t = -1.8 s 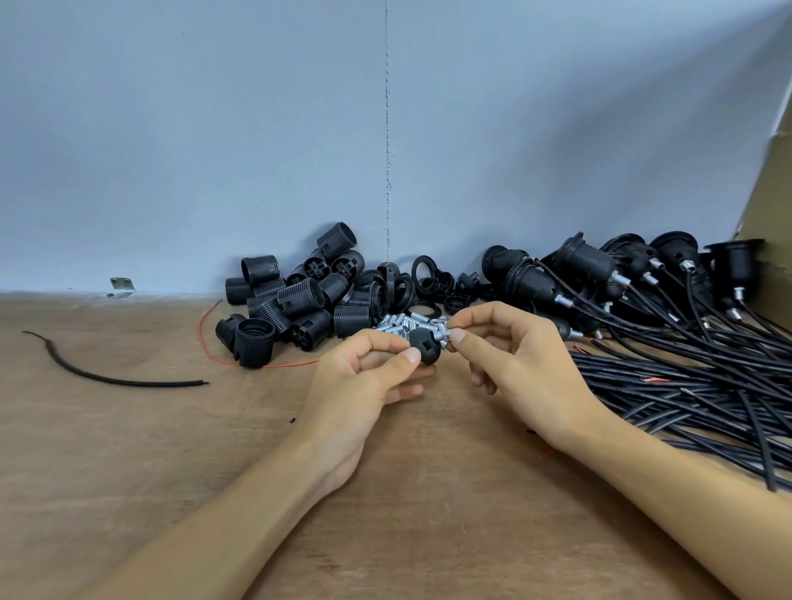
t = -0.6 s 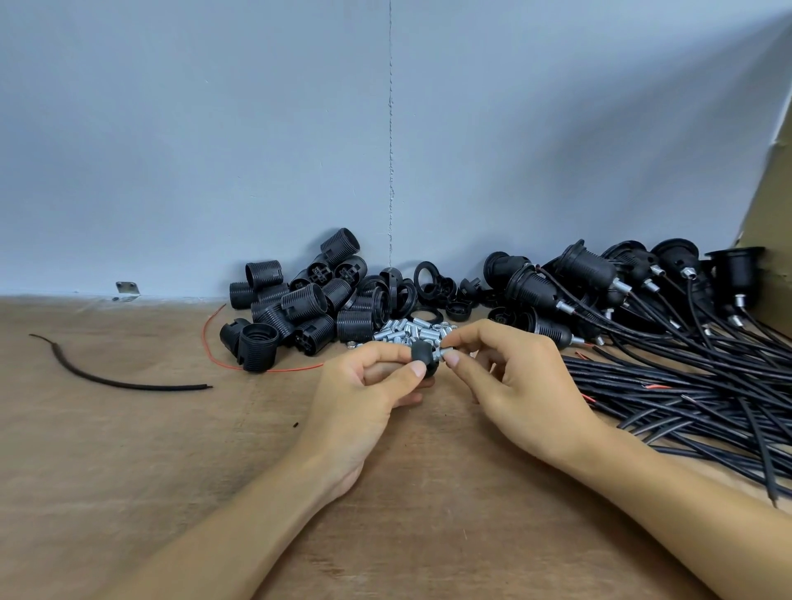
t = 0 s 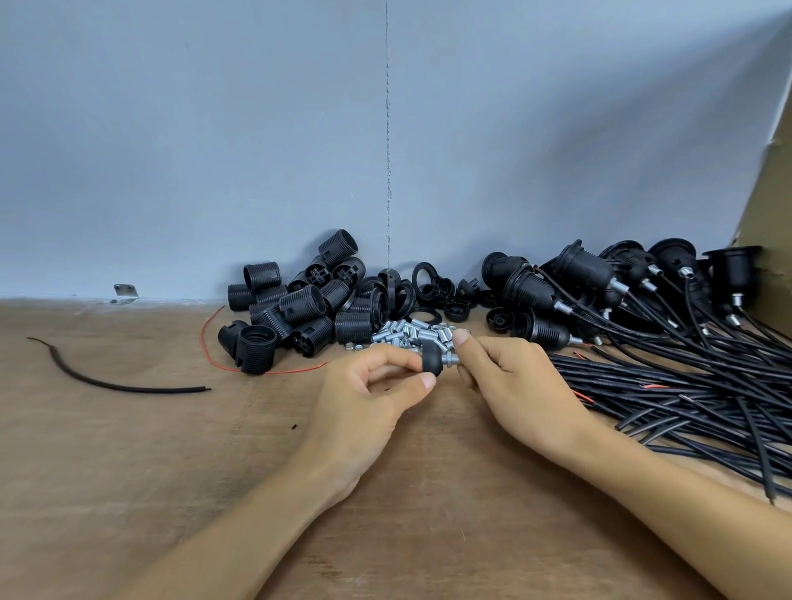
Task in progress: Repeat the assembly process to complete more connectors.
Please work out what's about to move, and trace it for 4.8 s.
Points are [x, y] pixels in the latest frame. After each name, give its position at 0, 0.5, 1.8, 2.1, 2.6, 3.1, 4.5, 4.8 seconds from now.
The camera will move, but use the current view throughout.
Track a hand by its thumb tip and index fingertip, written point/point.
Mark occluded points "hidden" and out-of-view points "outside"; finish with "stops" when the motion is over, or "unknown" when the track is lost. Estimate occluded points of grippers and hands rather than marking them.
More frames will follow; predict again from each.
black plastic socket cap: [431, 358] [427, 355] [430, 357] [430, 357] [428, 357] [436, 359] [463, 406] [464, 402]
black two-core cable: hidden hidden hidden hidden hidden hidden [570, 411] [546, 411]
left hand: [434, 380]/[432, 364] [428, 371]/[429, 356] [429, 370]/[427, 357] [429, 371]/[427, 356] [430, 370]/[427, 358] [438, 365]/[440, 355] [474, 430]/[472, 401] [476, 428]/[477, 397]
right hand: [456, 328]/[482, 388] [450, 344]/[454, 358] [457, 325]/[457, 379] [459, 323]/[465, 386] [444, 347]/[456, 377] [449, 333]/[465, 385] [493, 380]/[496, 384] [462, 338]/[465, 345]

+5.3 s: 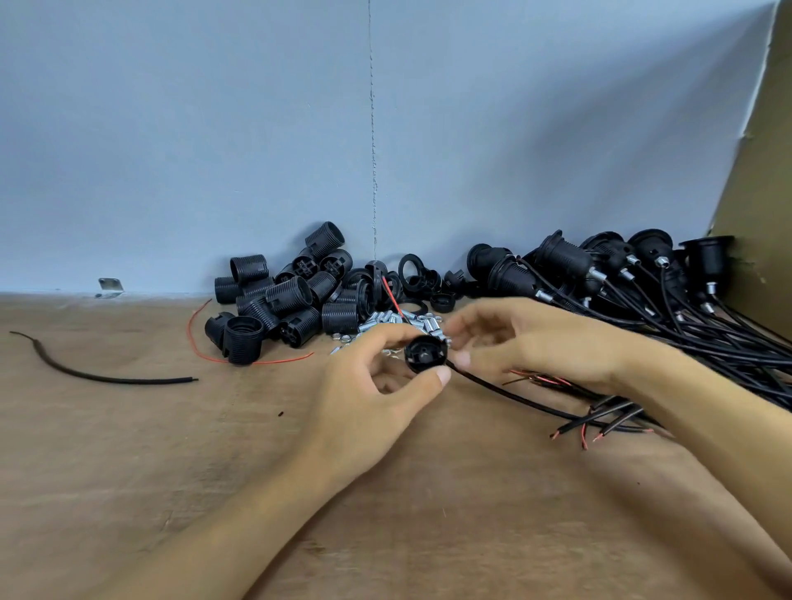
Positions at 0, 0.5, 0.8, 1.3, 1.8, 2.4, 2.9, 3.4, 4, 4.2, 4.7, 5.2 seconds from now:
black plastic socket cap: [426, 354] [438, 374] [435, 385] [438, 388] [436, 385] [446, 376] [448, 354] [450, 348] [417, 334] [417, 345] [430, 375] [431, 377]
small threaded metal tube: hidden [425, 393] [417, 399] hidden hidden hidden [456, 377] [447, 360] [436, 342] [437, 352] [450, 377] hidden
black two-core cable: [507, 395] [476, 298] [501, 283] [518, 260] [522, 257] [501, 239] [429, 303] [422, 337] [471, 343] [497, 346] [501, 358] [560, 350]
left hand: [446, 374]/[432, 340] [457, 392]/[444, 357] [452, 406]/[440, 379] [457, 406]/[434, 377] [459, 401]/[434, 373] [465, 383]/[456, 375] [450, 364]/[456, 355] [451, 349]/[448, 329] [422, 344]/[414, 330] [422, 353]/[412, 339] [443, 387]/[441, 363] [438, 397]/[433, 354]
right hand: [454, 358]/[445, 341] [465, 304]/[466, 317] [490, 279]/[483, 290] [496, 270]/[491, 279] [500, 266]/[495, 276] [470, 278]/[467, 287] [429, 301]/[404, 329] [441, 281]/[425, 349] [486, 300]/[502, 324] [522, 298]/[538, 313] [525, 306]/[543, 315] [427, 374]/[414, 358]

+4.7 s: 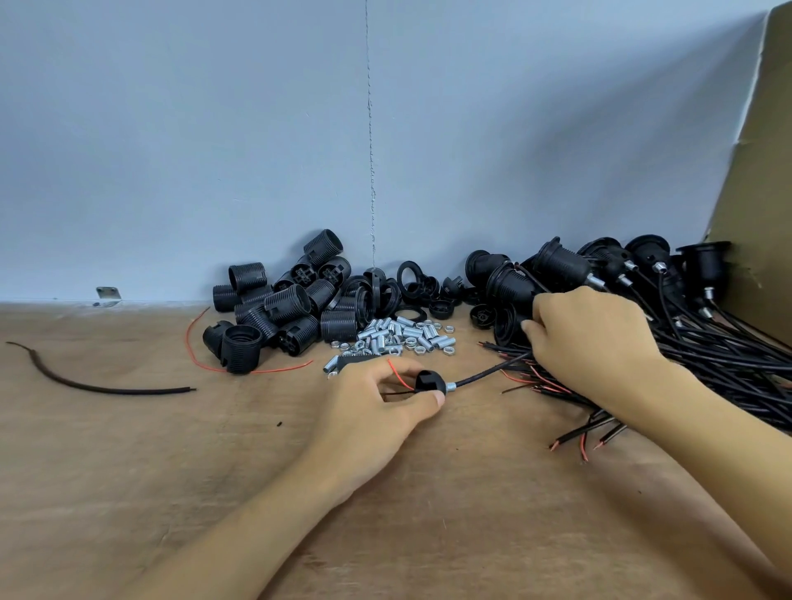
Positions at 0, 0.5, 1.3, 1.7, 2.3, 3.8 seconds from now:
black plastic socket cap: [429, 384] [430, 385] [456, 384] [466, 383] [478, 397] hidden
black two-core cable: [501, 366] [560, 358] [555, 362] [572, 364] [577, 361] [569, 364]
black threaded socket body: [356, 362] [356, 362] [370, 377] [404, 377] [400, 384] [405, 396]
left hand: [443, 395]/[440, 372] [438, 406]/[433, 363] [372, 390]/[373, 348] [417, 397]/[408, 358] [423, 402]/[417, 365] [435, 405]/[417, 396]
right hand: [524, 313]/[543, 322] [427, 383]/[414, 366] [426, 396]/[414, 375] [437, 360]/[442, 371] [435, 369]/[447, 384] [430, 378]/[452, 401]

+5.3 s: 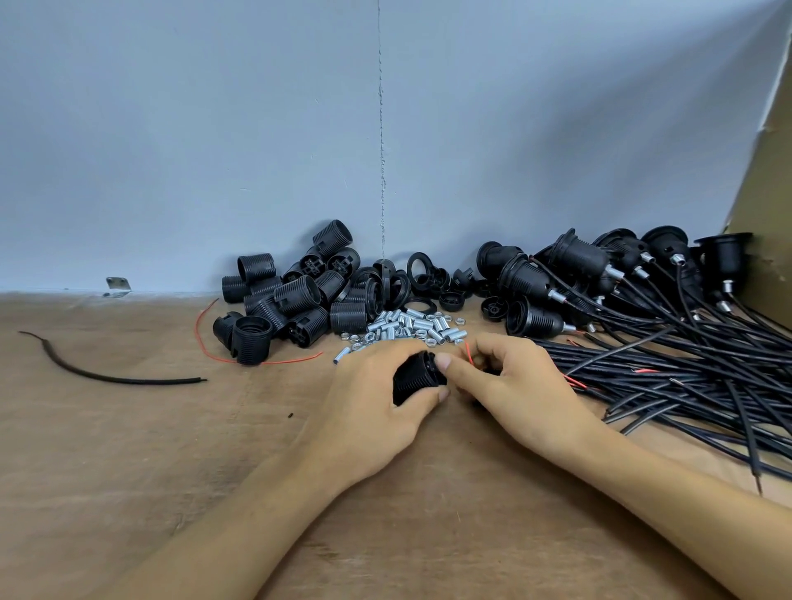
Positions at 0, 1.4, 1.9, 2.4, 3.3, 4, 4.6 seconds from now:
black two-core cable: [588, 362] [604, 357] [601, 358] [601, 357] [599, 358] [601, 360] [594, 360]
left hand: [443, 389]/[434, 370] [425, 389]/[433, 351] [432, 395]/[448, 360] [447, 406]/[448, 365] [459, 407]/[448, 375] [454, 397]/[440, 352] [458, 406]/[451, 372]
right hand: [441, 357]/[455, 381] [439, 384]/[451, 395] [438, 386]/[448, 397] [448, 379]/[450, 394] [441, 370]/[461, 396] [443, 362]/[451, 382] [443, 369]/[455, 395]

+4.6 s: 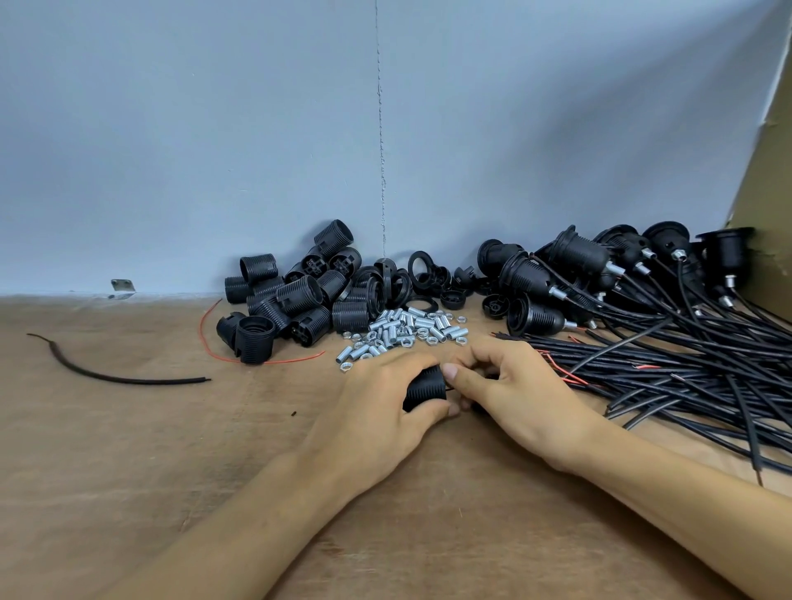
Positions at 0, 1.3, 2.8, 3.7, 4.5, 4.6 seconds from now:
black plastic socket cap: hidden [446, 372] [448, 379] [430, 378] [431, 370] [437, 353]
small threaded metal tube: hidden [465, 382] [460, 384] [451, 382] [448, 372] [451, 348]
black threaded socket body: [424, 388] [407, 366] [407, 366] [404, 382] [415, 371] [411, 357]
left hand: [459, 404]/[452, 369] [447, 372]/[422, 344] [452, 376]/[418, 354] [403, 356]/[438, 362] [407, 335]/[429, 339] [425, 329]/[433, 333]
right hand: [444, 366]/[456, 392] [436, 394]/[427, 351] [422, 404]/[422, 359] [422, 394]/[424, 380] [419, 385]/[417, 355] [430, 372]/[420, 333]

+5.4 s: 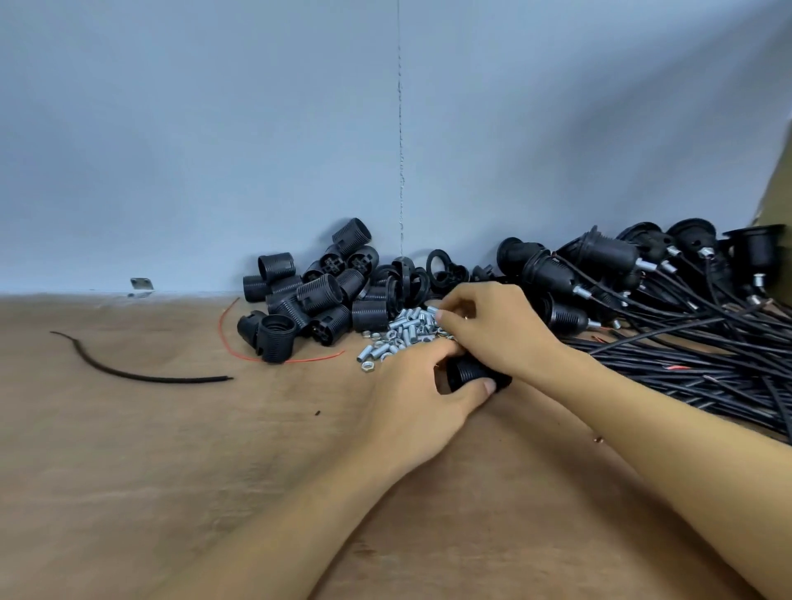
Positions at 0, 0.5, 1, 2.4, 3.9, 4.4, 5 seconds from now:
black plastic socket cap: [501, 375] [496, 371] [495, 370] [496, 362] [499, 358] [511, 331] [506, 342]
black two-core cable: [606, 348] [632, 334] [645, 335] [622, 365] [633, 364] [646, 361] [638, 361]
black threaded socket body: [470, 372] [465, 372] [464, 371] [463, 356] [464, 350] [480, 320] [475, 336]
black plastic shade ring: hidden hidden [433, 262] [441, 348] [442, 346] [451, 358] [445, 377]
left hand: [490, 378]/[477, 356] [477, 380]/[463, 352] [478, 380]/[460, 348] [442, 356]/[437, 356] [450, 363]/[440, 359] [453, 377]/[436, 330] [467, 398]/[460, 331]
right hand: [435, 311]/[435, 315] [433, 285]/[437, 287] [453, 249]/[441, 236] [468, 383]/[471, 340] [475, 359]/[466, 333] [500, 325]/[480, 309] [489, 339]/[476, 318]

